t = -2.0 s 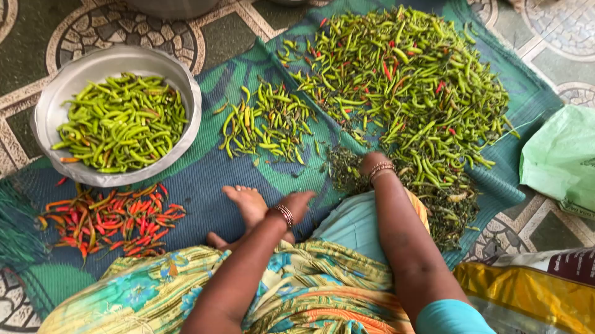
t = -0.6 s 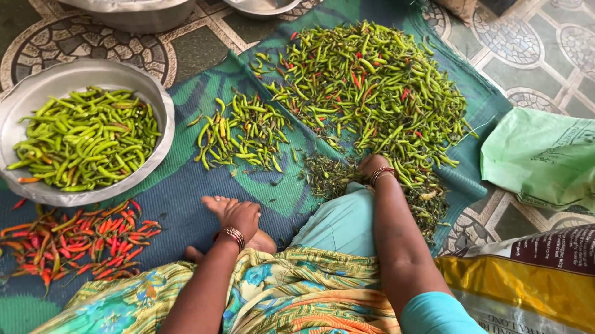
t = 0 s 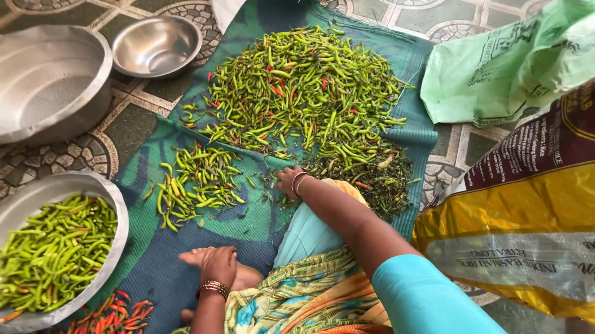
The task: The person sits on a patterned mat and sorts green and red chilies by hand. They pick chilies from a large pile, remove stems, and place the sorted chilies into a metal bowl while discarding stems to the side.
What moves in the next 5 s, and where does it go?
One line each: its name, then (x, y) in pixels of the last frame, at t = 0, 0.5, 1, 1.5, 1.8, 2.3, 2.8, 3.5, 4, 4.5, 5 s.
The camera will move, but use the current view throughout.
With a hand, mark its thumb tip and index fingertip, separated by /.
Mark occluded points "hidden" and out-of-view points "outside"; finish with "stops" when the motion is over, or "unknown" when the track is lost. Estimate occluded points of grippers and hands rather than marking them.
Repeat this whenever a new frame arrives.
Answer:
pile of dark chili stems and leaves: (377, 178) (377, 178) (358, 180) (366, 180) (365, 184) (361, 185) (362, 181) (375, 174) (363, 169) stops
left hand: (233, 253)/(234, 250) (218, 259)/(210, 251) (211, 276)/(201, 288) (218, 280)/(206, 286) (218, 282)/(205, 285) (220, 269)/(206, 278) (216, 269)/(208, 283) (225, 271)/(212, 281) (220, 276)/(205, 283) (223, 281)/(198, 284) (221, 280)/(196, 287)
right hand: (294, 201)/(281, 187) (284, 186)/(272, 181) (256, 191)/(260, 180) (320, 222)/(317, 216) (347, 209)/(344, 204) (362, 197)/(359, 196) (355, 211)/(352, 197) (355, 215)/(355, 209) (347, 149)/(365, 140) (304, 138)/(327, 115) (231, 155)/(226, 126)

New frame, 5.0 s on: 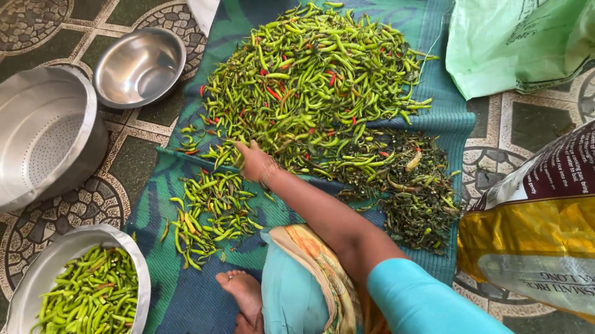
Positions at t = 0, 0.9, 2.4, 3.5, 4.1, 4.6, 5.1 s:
left hand: (265, 296)/(242, 302) (269, 298)/(251, 308) (270, 303)/(250, 316) stops
right hand: (250, 169)/(238, 137) (410, 133)/(413, 130) (310, 127)/(334, 107) (409, 141)/(413, 135) (409, 155)/(409, 147) (422, 154)/(411, 147) (399, 152)/(392, 138)

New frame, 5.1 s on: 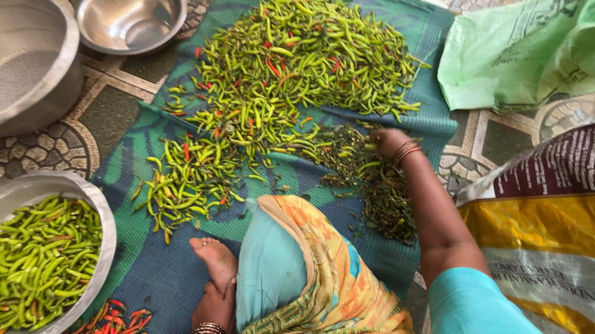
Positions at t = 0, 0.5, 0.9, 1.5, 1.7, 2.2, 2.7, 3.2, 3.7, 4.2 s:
left hand: (232, 279)/(214, 293) (229, 282)/(211, 294) (217, 281)/(198, 280) (210, 285)/(196, 279) (210, 286)/(195, 280) (211, 288)/(197, 281) (206, 269)/(191, 259) (244, 254)/(235, 242) (215, 282)/(204, 270) (218, 234)/(210, 224)
right hand: (375, 151)/(370, 137) (376, 150)/(384, 143) (403, 138)/(409, 125) (395, 157)/(398, 153) (395, 143)/(401, 138) (395, 140)/(395, 132) (368, 172)/(361, 158) (347, 129)/(352, 125) (320, 132)/(318, 131) (331, 131)/(335, 131)

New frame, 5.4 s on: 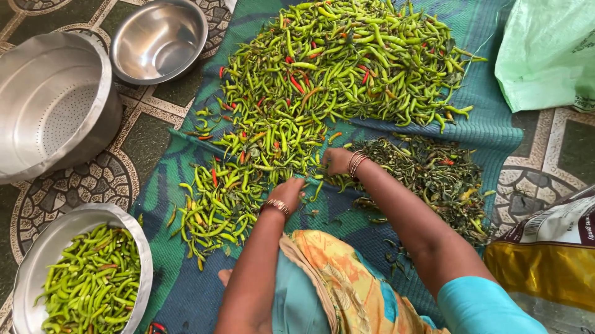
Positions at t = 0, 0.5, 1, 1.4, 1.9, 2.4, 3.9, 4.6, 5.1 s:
left hand: (300, 191)/(302, 183) (256, 224)/(237, 201) (298, 194)/(287, 185) (317, 202)/(316, 189) (319, 207)/(325, 189) (314, 184)/(318, 182) (313, 183)/(314, 177) (321, 177)/(322, 177) (300, 187)/(297, 186)
right hand: (330, 174)/(326, 163) (337, 157)/(337, 149) (338, 166)/(333, 159) (368, 161)/(364, 159) (371, 173)/(367, 166) (363, 175)/(360, 168) (373, 148)/(370, 141) (362, 151)/(358, 148) (376, 137)/(377, 126)

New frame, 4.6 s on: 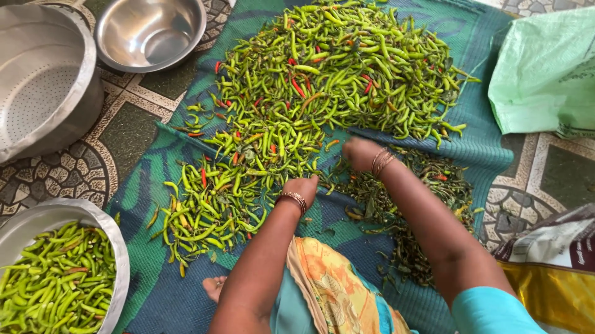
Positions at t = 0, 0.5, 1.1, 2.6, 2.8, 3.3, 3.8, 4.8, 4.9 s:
pile of dark chili stems and leaves: (423, 199) (423, 199) (423, 199) (423, 199) (423, 199) (418, 205) (422, 210) (482, 229) (471, 223)
small green chili: hidden (369, 141) (292, 212) hidden (277, 222) (258, 248) stops
left hand: (310, 183)/(311, 184) (290, 193)/(286, 192) (290, 206)/(295, 204) (289, 219)/(291, 215) (281, 226)/(284, 222) (264, 254)/(265, 252) stops
right hand: (353, 160)/(349, 156) (369, 148)/(371, 137) (296, 215)/(297, 210) (276, 214)/(265, 200) (284, 216)/(279, 199) (343, 184)/(342, 177) (320, 187)/(324, 177) (484, 165)/(489, 160) (513, 166)/(525, 165)

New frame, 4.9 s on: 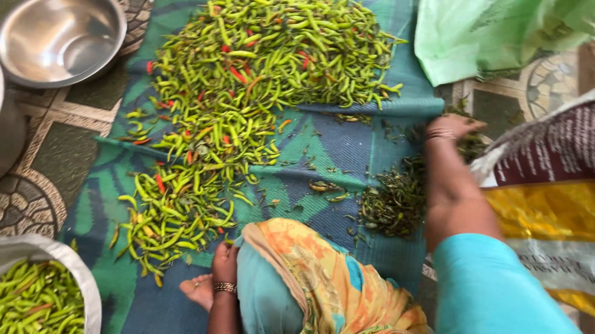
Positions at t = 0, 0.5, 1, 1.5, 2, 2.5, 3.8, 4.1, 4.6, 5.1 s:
pile of dark chili stems and leaves: (418, 176) (439, 164) (439, 164) (439, 164) (439, 164) (429, 175) (439, 169) (441, 157) (435, 158) (430, 162)
small green chili: (229, 242) (233, 238) (238, 239) (239, 236) (236, 237) (238, 236) (244, 233) (243, 234) (245, 232) (245, 230)
left hand: (237, 243)/(238, 244) (241, 242)/(240, 241) (246, 241)/(244, 241) (246, 241)/(245, 239) (245, 241)/(243, 241) (245, 241)/(241, 237) (252, 240)/(248, 242) (250, 239)/(245, 238) stops
right hand: (442, 123)/(451, 121) (336, 135)/(332, 123) (373, 135)/(364, 127) (370, 136)/(378, 132) (340, 150)/(342, 147) (435, 139)/(441, 131) (386, 252)/(374, 237) (387, 220)/(381, 205) (384, 216)/(370, 207) (435, 163)/(440, 153)

